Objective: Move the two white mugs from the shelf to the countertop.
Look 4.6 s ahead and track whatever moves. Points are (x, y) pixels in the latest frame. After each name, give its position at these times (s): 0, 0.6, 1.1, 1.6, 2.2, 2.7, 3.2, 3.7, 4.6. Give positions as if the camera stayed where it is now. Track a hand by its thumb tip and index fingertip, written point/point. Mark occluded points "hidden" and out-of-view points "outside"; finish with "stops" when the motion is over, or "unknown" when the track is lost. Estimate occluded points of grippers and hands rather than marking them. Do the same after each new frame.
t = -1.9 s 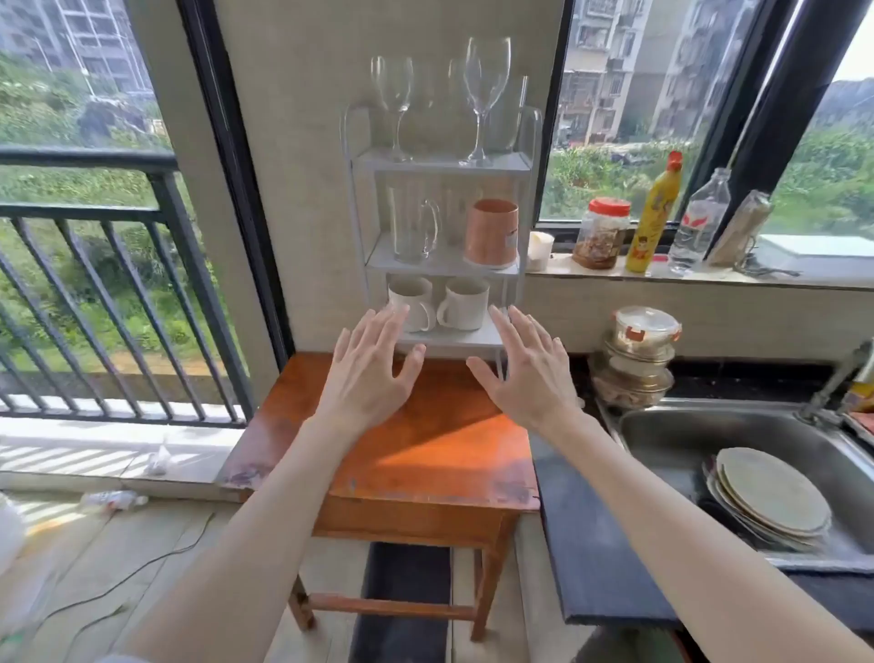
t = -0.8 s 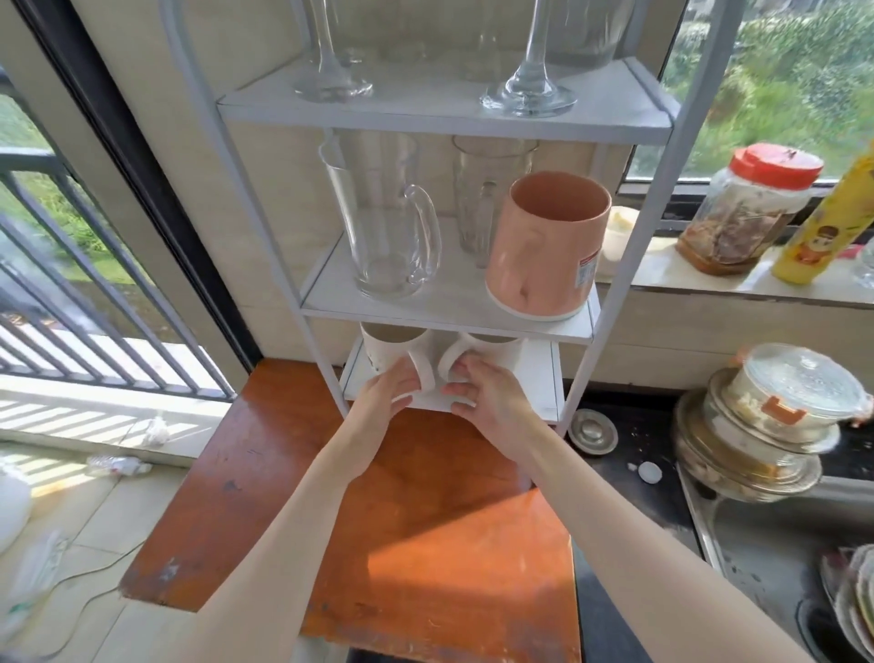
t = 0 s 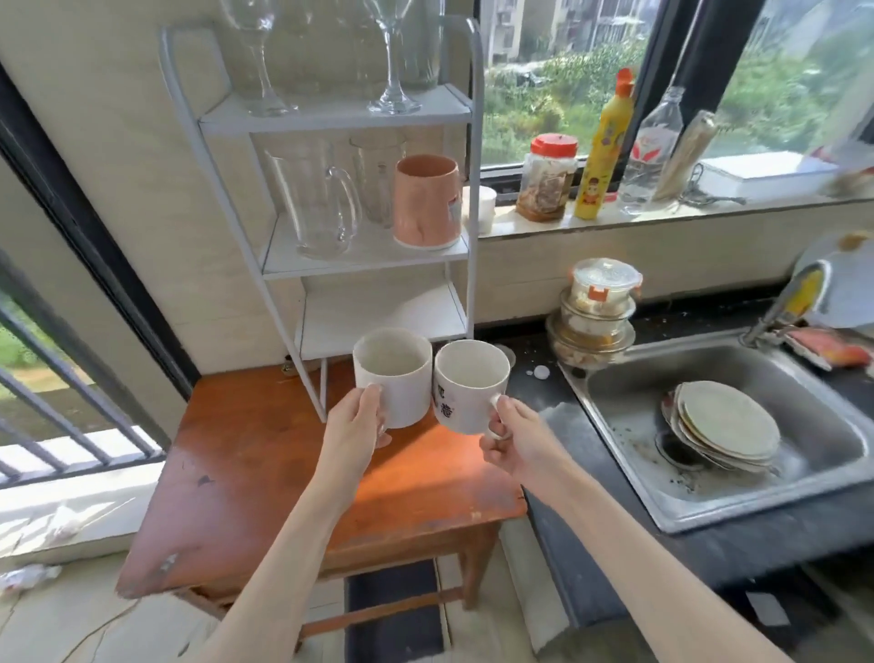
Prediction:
plain white mug: (393, 376) outside outside hidden outside outside outside outside hidden
white mug with purple print: (470, 385) outside hidden hidden hidden hidden outside outside hidden
left hand: (370, 383)/(381, 409) outside outside outside outside outside outside outside outside
right hand: (496, 399)/(498, 417) outside unknown

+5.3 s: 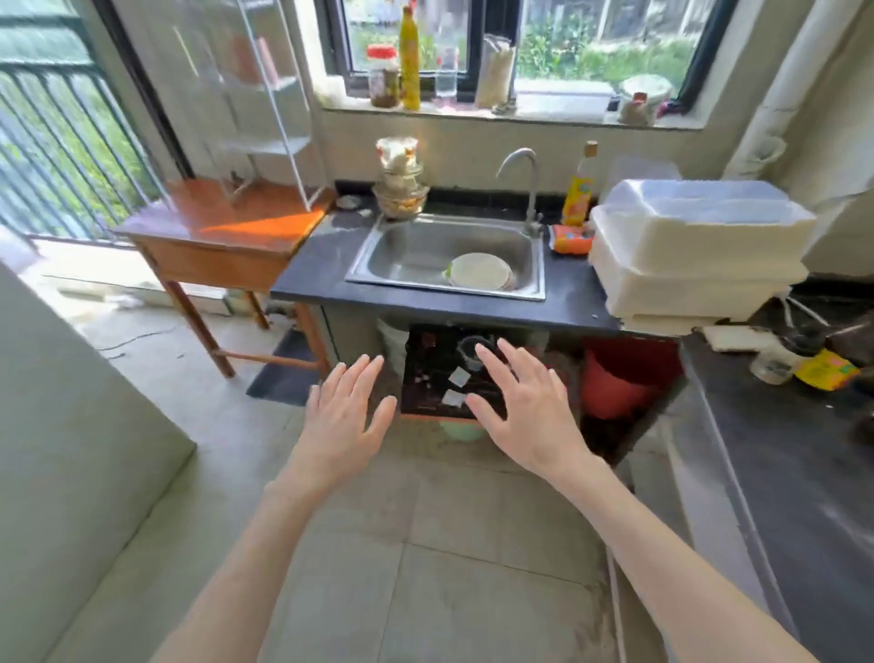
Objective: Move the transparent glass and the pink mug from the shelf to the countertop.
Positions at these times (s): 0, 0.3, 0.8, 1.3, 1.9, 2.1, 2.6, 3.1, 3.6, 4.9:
tall clear glass with handle: hidden hidden (201, 52) (201, 52) (201, 52) (201, 52) (197, 46) (185, 52) (180, 98) (575, 438)
pink mug: (254, 60) (254, 60) (254, 60) (254, 60) (254, 60) (254, 60) (252, 58) (240, 66) (228, 110) (649, 642)
left hand: (386, 395)/(378, 352) (218, 341)/(211, 305) (194, 245)/(187, 228) (176, 182)/(171, 173) (174, 93)/(178, 79) (185, 69)/(188, 57) (201, 36)/(213, 44) (177, 46)/(183, 52) (162, 83)/(159, 103) (594, 403)/(561, 418)
right hand: (468, 394)/(479, 343) (292, 342)/(305, 298) (240, 230)/(244, 200) (219, 167)/(223, 145) (201, 85)/(216, 66) (216, 70)/(229, 57) (236, 57)/(232, 61) (232, 61)/(229, 63) (222, 97)/(214, 106) outside

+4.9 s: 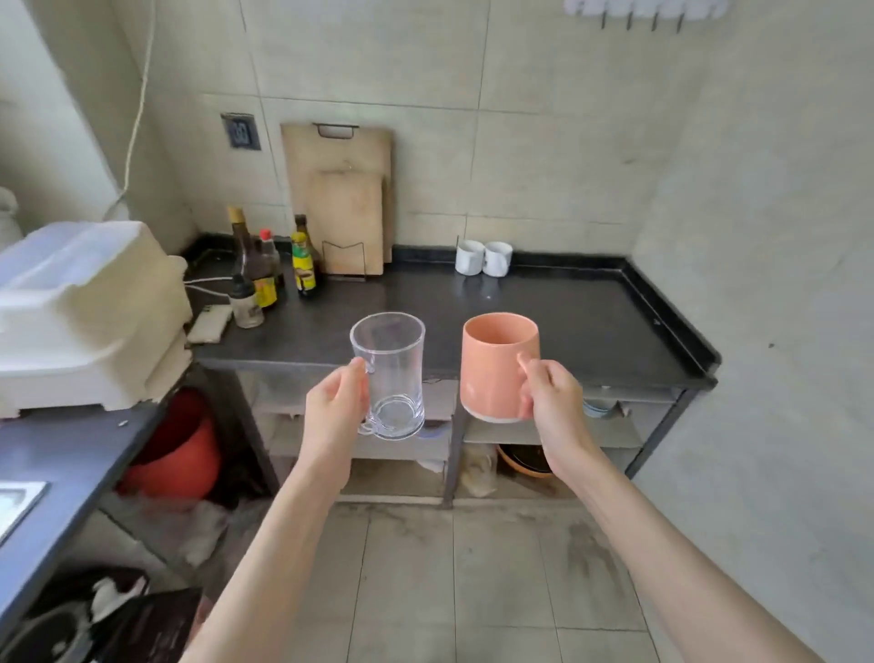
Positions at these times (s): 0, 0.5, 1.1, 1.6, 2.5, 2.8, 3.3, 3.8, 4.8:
tall clear glass with handle: (389, 375) (487, 272) (528, 244) (533, 247) (528, 245) (529, 243) (533, 234) (533, 234) hidden
pink mug: (498, 365) (555, 278) (569, 251) (558, 257) (550, 257) (551, 255) (551, 256) (551, 256) hidden
left hand: (360, 358)/(365, 387) (469, 263)/(466, 283) (518, 249)/(521, 256) (526, 254)/(532, 259) (521, 250)/(528, 258) (523, 247)/(529, 254) (528, 226)/(518, 213) (503, 230)/(488, 208) outside
right hand: (525, 354)/(520, 377) (574, 270)/(569, 285) (581, 246)/(579, 253) (566, 254)/(562, 262) (555, 260)/(551, 265) (555, 258)/(552, 263) (559, 223)/(559, 222) (530, 226)/(527, 206) (310, 556)/(219, 486)

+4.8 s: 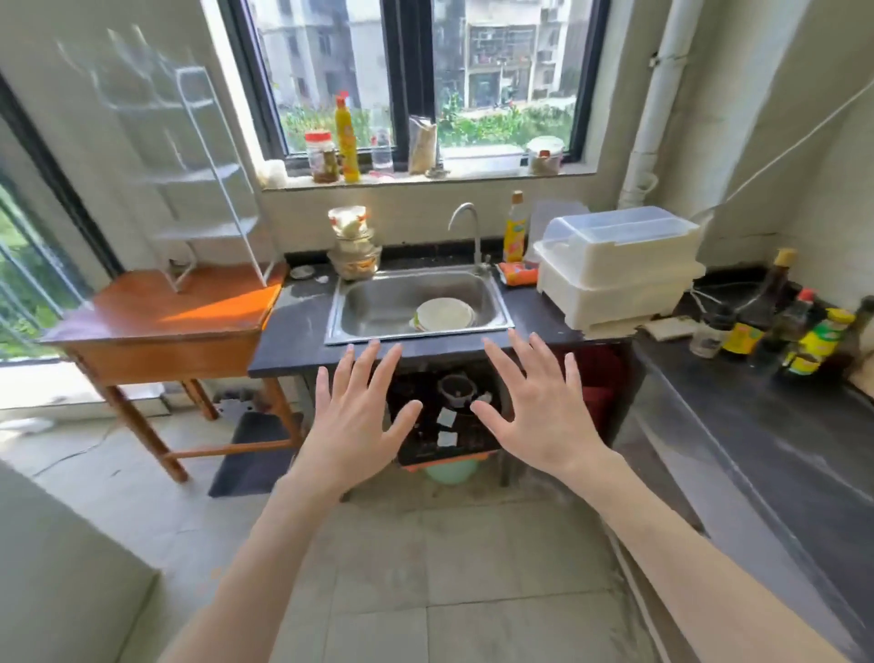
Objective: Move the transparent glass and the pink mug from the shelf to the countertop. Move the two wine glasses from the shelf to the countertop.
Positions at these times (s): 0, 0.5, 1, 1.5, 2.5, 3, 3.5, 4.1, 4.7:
small wine glass: hidden (79, 67) (79, 67) (79, 67) (85, 67) (60, 68) (100, 132) (258, 223) (521, 340)
patterned glass mug: hidden hidden (179, 144) (179, 144) (175, 142) (169, 143) (159, 167) (286, 242) (534, 405)
left hand: (414, 395)/(396, 338) (175, 342)/(153, 299) (119, 240)/(97, 212) (112, 206)/(100, 185) (101, 74)/(87, 68) (80, 64)/(74, 63) (101, 127)/(118, 129) (239, 214)/(261, 213) (491, 325)/(519, 325)
right hand: (473, 401)/(486, 336) (230, 316)/(233, 263) (167, 221)/(171, 185) (155, 189)/(162, 162) (169, 142)/(169, 151) (170, 143)/(165, 149) (168, 174)/(162, 183) (294, 254)/(280, 264) (540, 430)/(505, 445)

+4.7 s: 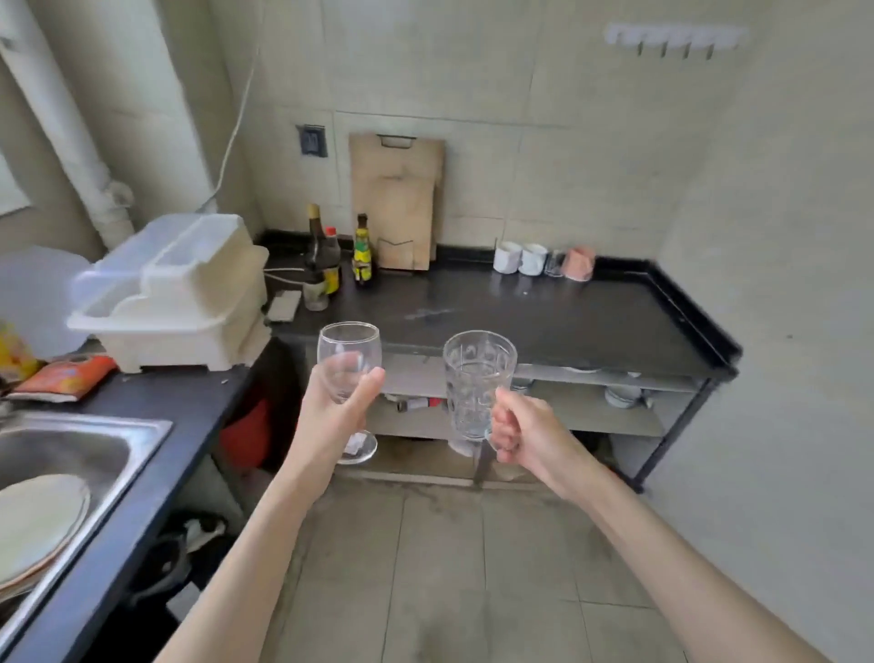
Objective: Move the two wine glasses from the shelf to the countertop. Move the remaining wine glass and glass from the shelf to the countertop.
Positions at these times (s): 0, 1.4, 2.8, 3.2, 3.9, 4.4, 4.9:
small wine glass: (350, 376) (510, 256) (504, 269) stops
patterned glass mug: (478, 383) (560, 267) (534, 277) stops
left hand: (380, 372)/(365, 358) (524, 253)/(510, 248) (516, 265)/(497, 260) (507, 235)/(497, 218) (429, 277)/(399, 252) (176, 618)/(32, 628) unknown
right hand: (493, 392)/(511, 420) (568, 261)/(564, 267) (539, 271)/(536, 275) (537, 233)/(537, 229) (440, 266)/(413, 238) (230, 522)/(127, 481) unknown

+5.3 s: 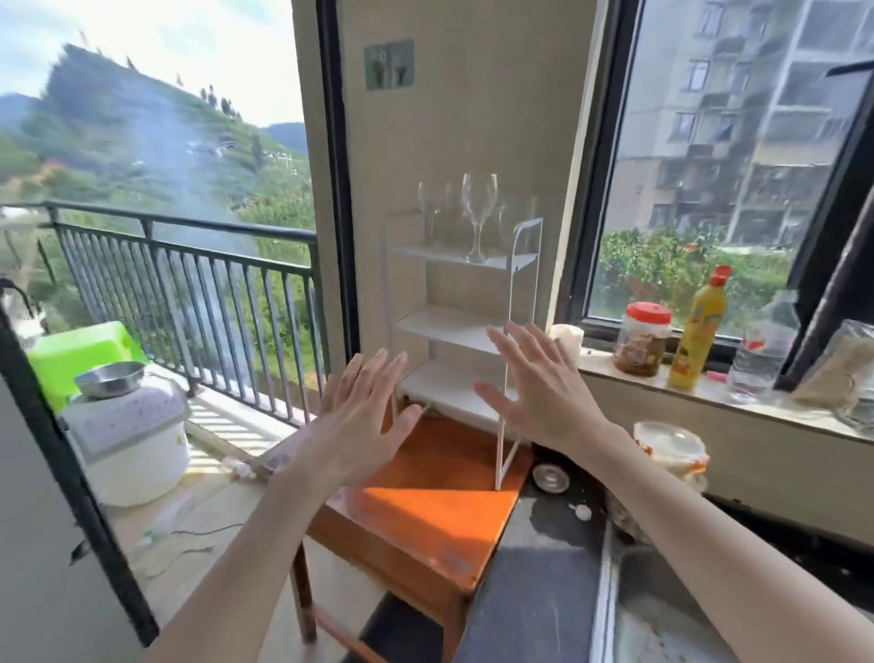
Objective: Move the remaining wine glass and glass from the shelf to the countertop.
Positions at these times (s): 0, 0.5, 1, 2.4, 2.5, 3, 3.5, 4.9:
medium wine glass: (432, 209) (432, 209) (427, 209) (574, 241) (656, 289) hidden hidden hidden
large wine glass: (478, 211) (478, 211) (486, 217) (687, 288) (812, 361) hidden hidden hidden
left hand: (413, 404)/(401, 348) (412, 263)/(402, 231) (431, 192)/(412, 170) (574, 176)/(597, 186) (677, 210)/(689, 221) unknown
right hand: (474, 380)/(488, 321) (453, 222)/(477, 195) (456, 189)/(508, 171) (637, 212)/(722, 213) (749, 255)/outside unknown

